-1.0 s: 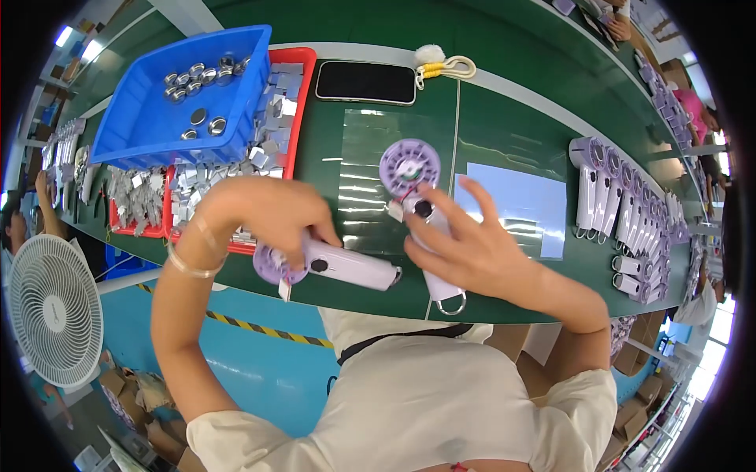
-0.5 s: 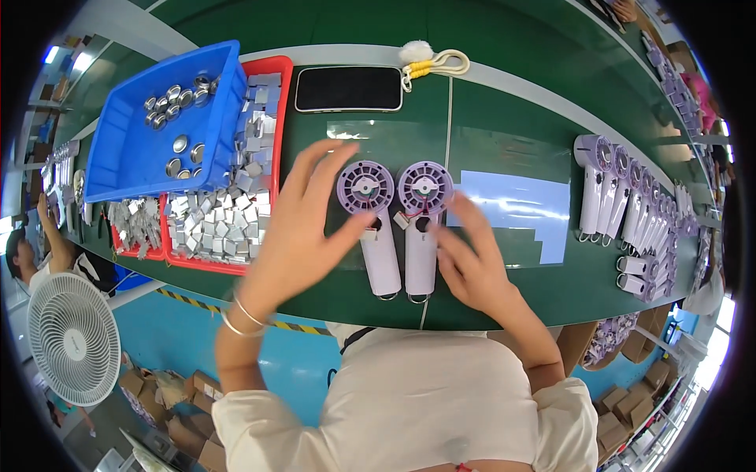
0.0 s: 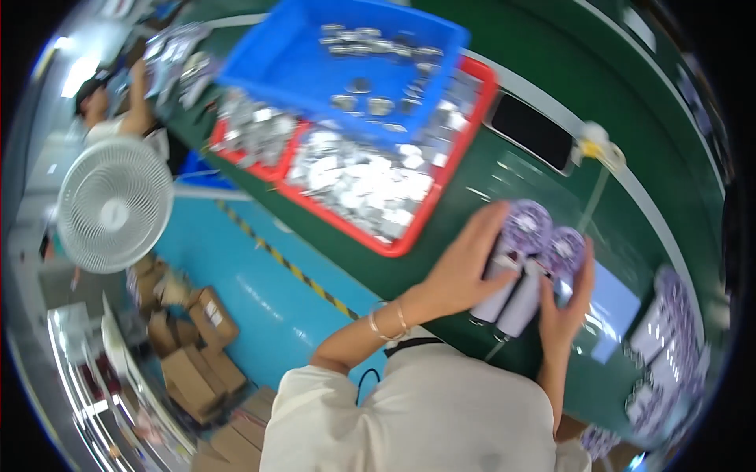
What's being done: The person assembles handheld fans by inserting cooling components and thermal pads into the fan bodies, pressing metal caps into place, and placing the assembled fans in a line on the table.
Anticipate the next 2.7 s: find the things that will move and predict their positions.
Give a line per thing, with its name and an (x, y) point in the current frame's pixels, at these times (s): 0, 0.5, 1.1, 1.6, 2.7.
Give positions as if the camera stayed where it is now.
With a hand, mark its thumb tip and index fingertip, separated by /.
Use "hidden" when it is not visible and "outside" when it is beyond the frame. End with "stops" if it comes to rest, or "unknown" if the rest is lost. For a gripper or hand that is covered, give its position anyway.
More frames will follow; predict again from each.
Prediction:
round spiked metal heat sink: hidden hidden hidden (406, 241) (560, 250)
left hand: (511, 275)/(505, 207) (231, 140)/(205, 129) (232, 142)/(217, 135) (376, 231)/(381, 216) (519, 313)/(535, 301)
right hand: (546, 278)/(585, 245) (581, 291)/(608, 272) (594, 300)/(614, 282) (535, 312)/(551, 275) (568, 257)/(570, 239)

